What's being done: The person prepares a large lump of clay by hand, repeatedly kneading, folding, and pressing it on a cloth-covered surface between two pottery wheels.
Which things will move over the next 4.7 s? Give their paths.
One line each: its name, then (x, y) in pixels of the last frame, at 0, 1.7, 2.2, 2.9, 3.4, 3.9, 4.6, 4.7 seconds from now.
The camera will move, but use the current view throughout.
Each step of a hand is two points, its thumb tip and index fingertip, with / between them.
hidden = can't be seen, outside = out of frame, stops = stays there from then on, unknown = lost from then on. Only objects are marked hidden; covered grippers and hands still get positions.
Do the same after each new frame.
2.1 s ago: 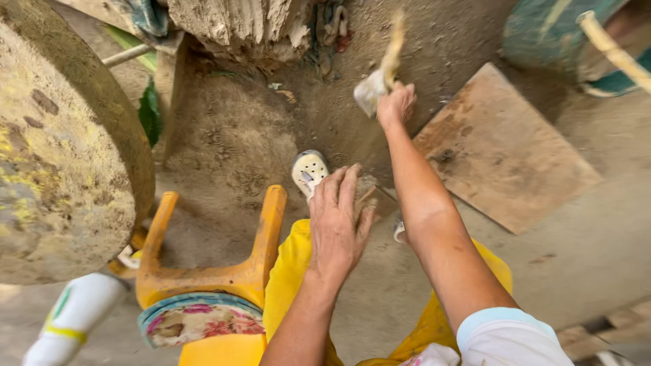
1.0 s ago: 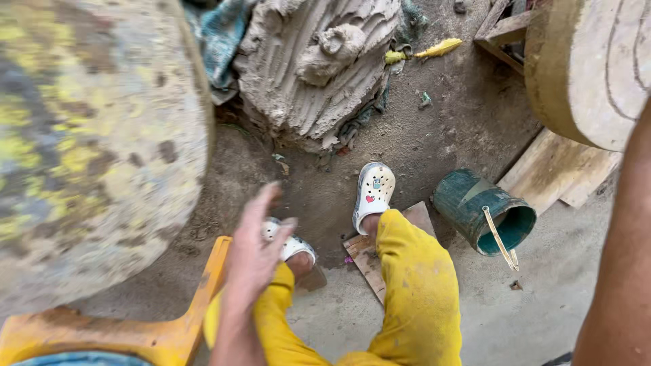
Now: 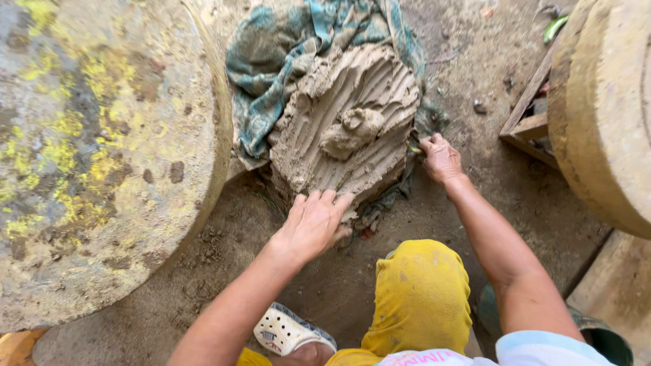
teal patterned cloth: (300, 46) (322, 14) (303, 7) outside outside outside outside outside
small yellow-green scrap: (416, 148) (235, 119) stops
left hand: (345, 232)/(347, 193) (277, 38)/(249, 27) (354, 145)/(315, 108) (355, 145)/(316, 109) (358, 146)/(321, 112) stops
right hand: (427, 151)/(421, 143) (416, 42)/(420, 29) (305, 47)/(291, 34) (315, 29)/(299, 13) (323, 5)/outside (281, 26)/(261, 20) (283, 43)/(276, 40) (285, 44)/(277, 42)

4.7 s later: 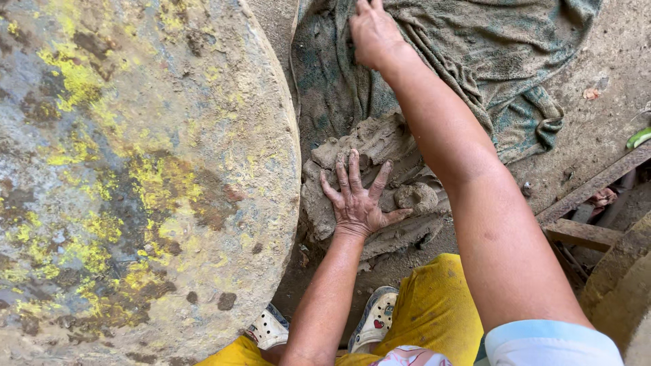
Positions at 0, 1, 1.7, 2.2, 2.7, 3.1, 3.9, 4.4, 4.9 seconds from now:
teal patterned cloth: (448, 61) outside stops
small clay lump: (415, 198) (415, 198) (387, 197) (398, 279) (403, 268) (382, 280) (390, 275) (412, 285) (393, 263)
left hand: (410, 213)/(388, 162) (406, 215)/(388, 166) (351, 226)/(337, 185) (405, 278)/(389, 226) (350, 240)/(372, 195) (349, 275)/(358, 204) (388, 293)/(377, 230) (404, 295)/(399, 244) (387, 243)/(374, 208)

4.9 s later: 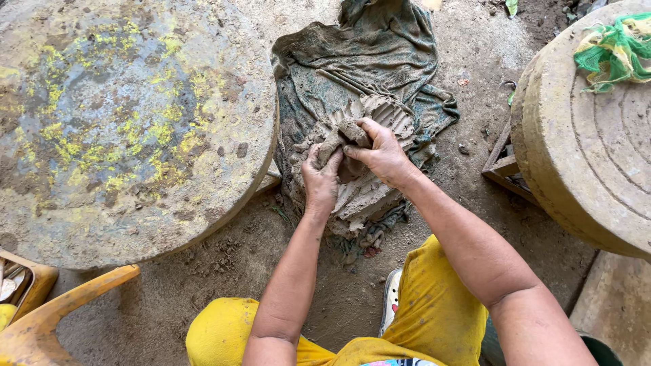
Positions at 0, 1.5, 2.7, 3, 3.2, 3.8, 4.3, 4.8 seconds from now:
small clay lump: (341, 140) (332, 144) (336, 148) (341, 143) (333, 150) (376, 88) (347, 134) (347, 134)
left hand: (341, 152)/(327, 142) (341, 166)/(330, 143) (308, 147)/(323, 146) (339, 158)/(307, 114) (339, 156)/(326, 131) (303, 155)/(294, 126) (299, 162)/(281, 145) (322, 172)/(288, 167)
right hand: (344, 150)/(343, 127) (343, 145)/(341, 133) (361, 130)/(367, 103) (352, 129)/(345, 117) (336, 141)/(337, 139) (379, 116)/(382, 100) (342, 182)/(342, 175) (325, 203)/(322, 227)

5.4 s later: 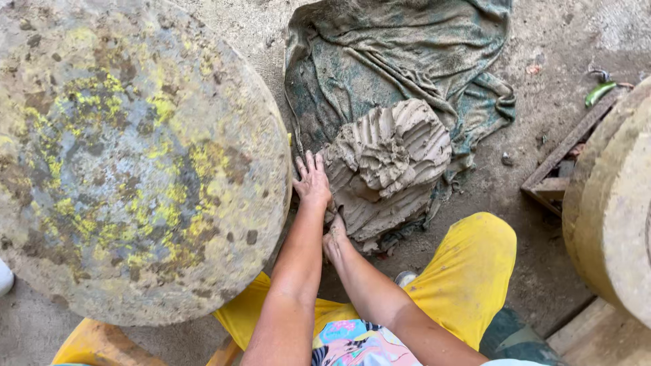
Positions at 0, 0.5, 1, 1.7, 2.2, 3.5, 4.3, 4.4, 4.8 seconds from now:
large clay chunk: (328, 203) (320, 200) (308, 208) (317, 213) (373, 192) (381, 178) (402, 148) (401, 147) (377, 154)
left hand: (323, 191)/(315, 154) (311, 180)/(310, 163) (318, 174)/(318, 169) (321, 214)/(303, 212) (369, 234)/(323, 202) (378, 202)/(357, 163) (382, 136)/(390, 120) (393, 140)/(390, 124) (376, 185)/(353, 156)
right hand: (331, 200)/(311, 205) (317, 202)/(301, 210) (312, 194)/(300, 199) (319, 215)/(316, 217) (399, 184)/(413, 165) (406, 205)/(401, 184) (422, 142)/(419, 141) (421, 144)/(419, 136) (368, 166)/(391, 124)

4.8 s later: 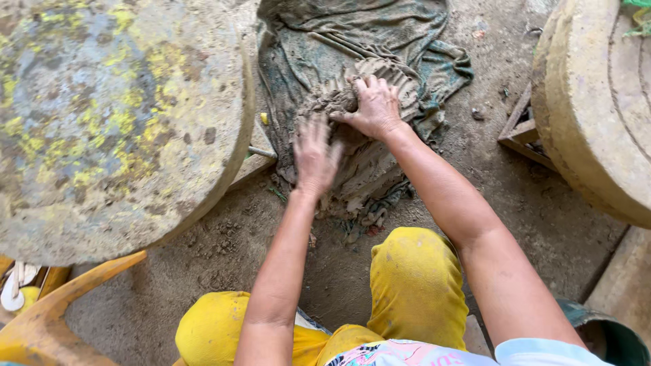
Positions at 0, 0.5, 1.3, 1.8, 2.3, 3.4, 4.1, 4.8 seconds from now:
large clay chunk: (341, 107) (354, 90) (331, 128) (324, 125) (335, 120) (318, 132) (334, 119) (334, 115)
left hand: (345, 141)/(316, 107) (351, 145)/(330, 102) (318, 130)/(313, 115) (324, 124)/(315, 110) (325, 128)/(310, 121) (314, 126)/(323, 110) (339, 135)/(328, 102) (343, 140)/(318, 101)
right hand: (334, 121)/(350, 79) (362, 86)/(358, 83) (347, 132)/(333, 112) (356, 124)/(357, 95) (432, 176)/(420, 170) (350, 118)/(339, 97) (357, 127)/(343, 101) (348, 138)/(335, 89)

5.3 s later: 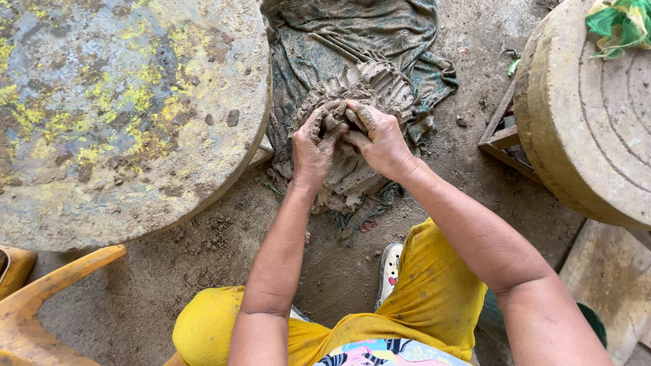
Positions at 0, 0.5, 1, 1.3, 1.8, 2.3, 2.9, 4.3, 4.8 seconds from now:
large clay chunk: (336, 120) (341, 121) (338, 120) (335, 116) (336, 121) (333, 117) (318, 125) (324, 104) (348, 97)
left hand: (347, 126)/(337, 107) (332, 120)/(335, 104) (343, 126)/(335, 108) (338, 126)/(337, 120) (340, 128)/(335, 117) (343, 131)/(339, 115) (333, 124)/(315, 109) (347, 126)/(301, 85) (350, 100)/(343, 79)
right hand: (344, 135)/(342, 101) (345, 119)/(342, 110) (348, 123)/(346, 112) (347, 120)/(346, 104) (355, 113)/(356, 105) (348, 118)/(352, 116) (450, 91)/(444, 85) (346, 85)/(335, 81) (352, 95)/(338, 86)

